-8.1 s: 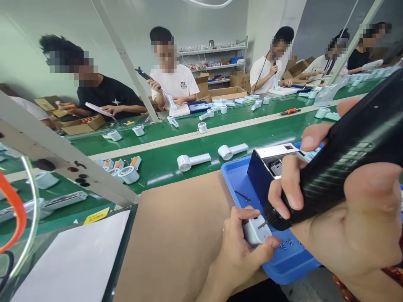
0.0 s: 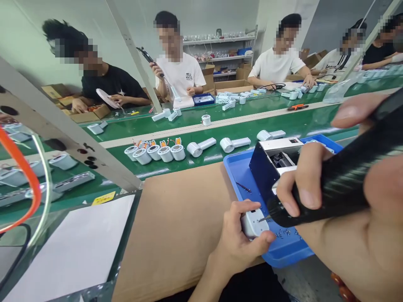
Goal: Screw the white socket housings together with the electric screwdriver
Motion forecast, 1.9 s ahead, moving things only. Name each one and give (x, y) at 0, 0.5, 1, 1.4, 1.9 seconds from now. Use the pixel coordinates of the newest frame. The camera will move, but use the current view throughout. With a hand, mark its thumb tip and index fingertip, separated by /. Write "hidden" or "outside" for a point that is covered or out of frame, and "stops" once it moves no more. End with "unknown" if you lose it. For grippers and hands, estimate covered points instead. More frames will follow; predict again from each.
black electric screwdriver: (372, 156) (371, 163) hidden (401, 142) outside
left hand: (270, 238)/(259, 207) (277, 243)/(261, 211) (272, 239)/(258, 208) (273, 235)/(256, 206) (271, 233)/(254, 207)

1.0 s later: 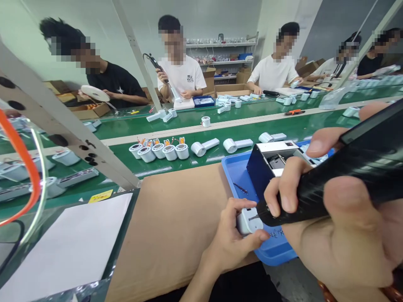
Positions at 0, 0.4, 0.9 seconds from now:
black electric screwdriver: (340, 172) (380, 147) outside
right hand: (332, 160)/(366, 107) (324, 157)/(370, 145) (374, 156)/outside

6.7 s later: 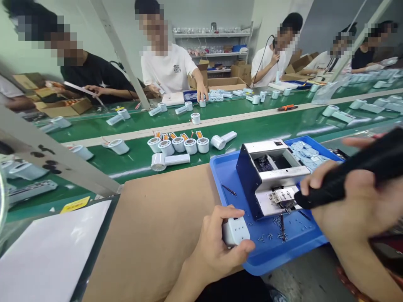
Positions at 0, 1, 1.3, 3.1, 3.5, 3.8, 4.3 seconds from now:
black electric screwdriver: (356, 172) (319, 170) (299, 184) hidden (311, 203) (297, 205) hidden
left hand: (251, 248)/(242, 218) (254, 256)/(241, 222) (251, 257)/(241, 219) (252, 251)/(241, 217) (254, 256)/(247, 217) (256, 261)/(249, 218) (270, 261)/(246, 213)
right hand: (339, 169)/(363, 141) (364, 170)/(385, 125) (306, 165)/(331, 123) unknown

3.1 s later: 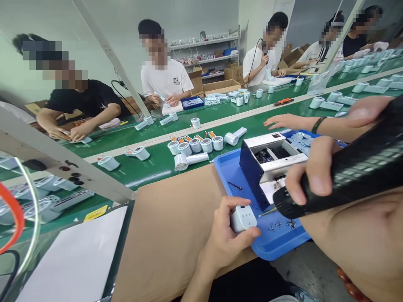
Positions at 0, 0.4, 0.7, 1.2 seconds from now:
black electric screwdriver: (346, 172) (285, 165) (286, 178) hidden
white socket housing: (243, 219) (245, 220) (247, 221) (251, 220)
left hand: (259, 231)/(247, 206) (261, 235)/(253, 206) (263, 238)/(255, 206) (277, 239)/(252, 203)

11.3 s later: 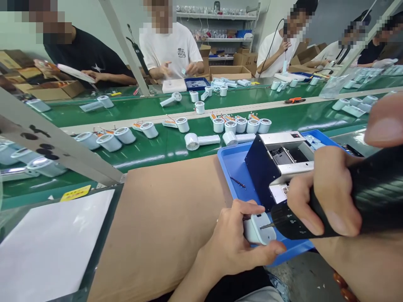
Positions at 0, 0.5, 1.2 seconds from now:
white socket housing: (259, 229) (259, 228) (252, 225)
left hand: (286, 255)/(258, 218) (281, 256)/(259, 214) (276, 249)/(251, 208)

